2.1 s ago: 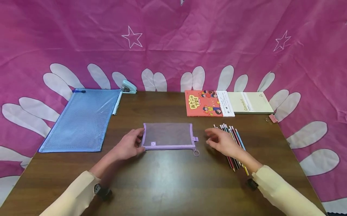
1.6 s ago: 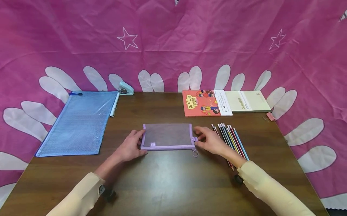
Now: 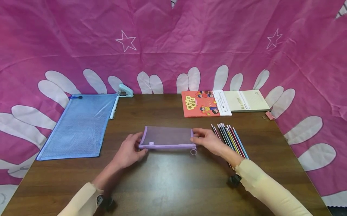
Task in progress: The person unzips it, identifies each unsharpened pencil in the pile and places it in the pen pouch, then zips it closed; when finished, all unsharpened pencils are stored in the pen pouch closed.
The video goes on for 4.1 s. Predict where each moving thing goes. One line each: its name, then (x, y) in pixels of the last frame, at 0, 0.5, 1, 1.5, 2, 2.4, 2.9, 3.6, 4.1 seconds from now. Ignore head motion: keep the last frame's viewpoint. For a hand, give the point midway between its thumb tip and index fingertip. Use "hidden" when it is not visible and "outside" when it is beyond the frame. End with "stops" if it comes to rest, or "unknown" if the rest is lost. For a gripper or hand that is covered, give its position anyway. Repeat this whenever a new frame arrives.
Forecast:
left hand: (143, 142) (182, 158) (191, 154) (192, 153) (193, 152) (189, 151) (189, 151) (188, 150) (181, 148)

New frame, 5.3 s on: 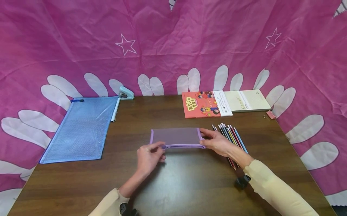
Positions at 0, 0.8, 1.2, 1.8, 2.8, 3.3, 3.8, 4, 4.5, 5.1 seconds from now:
left hand: (162, 147) (153, 147) (147, 147) (148, 151) (174, 151) (175, 153) (174, 148) (172, 145) (170, 146) (168, 144)
right hand: (198, 136) (201, 134) (202, 134) (202, 133) (198, 134) (198, 132) (201, 129) (210, 128) (228, 133) (222, 141)

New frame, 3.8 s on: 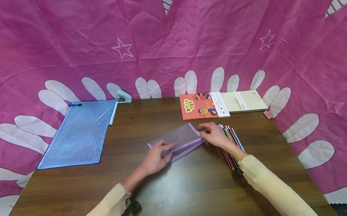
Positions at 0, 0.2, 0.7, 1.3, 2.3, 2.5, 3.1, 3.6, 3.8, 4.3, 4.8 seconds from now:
purple mesh pen pouch: (176, 143) (176, 143) (172, 142) (170, 141) stops
dark unsharpened pencil: (220, 147) (220, 147) (220, 147) (220, 147) (219, 146) (218, 146) (216, 145) (215, 145) (214, 145) (207, 149) (201, 148)
left hand: (172, 150) (171, 147) (168, 148) stops
right hand: (199, 130) (208, 129) (226, 133) (220, 142) (214, 144) (214, 144) (213, 141) (212, 141) (211, 142) (205, 147) (200, 145)

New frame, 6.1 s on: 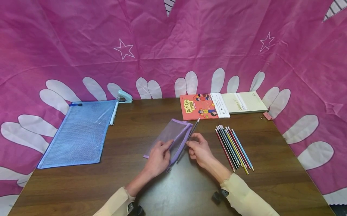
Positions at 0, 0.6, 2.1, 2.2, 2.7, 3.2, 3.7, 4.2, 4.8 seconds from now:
dark unsharpened pencil: (188, 141) (184, 141) (179, 140) (179, 140) (178, 140) (178, 140) (175, 134) hidden hidden
left hand: (168, 146) (168, 145) (169, 144) (169, 144) (170, 144) (171, 144) (165, 139) (166, 140) (167, 142)
right hand: (187, 141) (182, 142) (177, 143) (177, 143) (176, 143) (176, 142) (188, 135) (202, 136) (227, 143)

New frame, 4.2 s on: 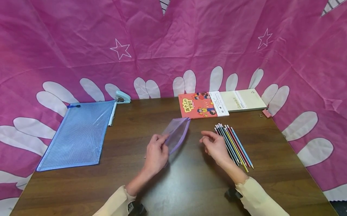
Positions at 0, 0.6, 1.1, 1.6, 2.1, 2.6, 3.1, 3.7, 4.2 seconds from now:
right hand: (201, 135) (226, 141) (228, 144) (225, 143) (223, 143) (223, 143) (221, 142) (220, 140) (221, 138)

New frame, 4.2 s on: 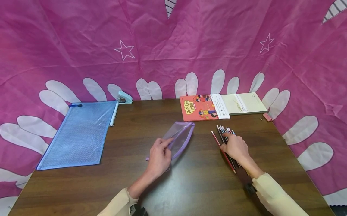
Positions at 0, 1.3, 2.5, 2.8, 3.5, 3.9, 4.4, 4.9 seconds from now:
dark unsharpened pencil: (226, 146) (218, 147) (196, 134) (192, 135) (185, 140) (182, 141) (179, 141) (174, 140)
right hand: (222, 140) (216, 141) (198, 132) (192, 134) (185, 139) (182, 141) stops

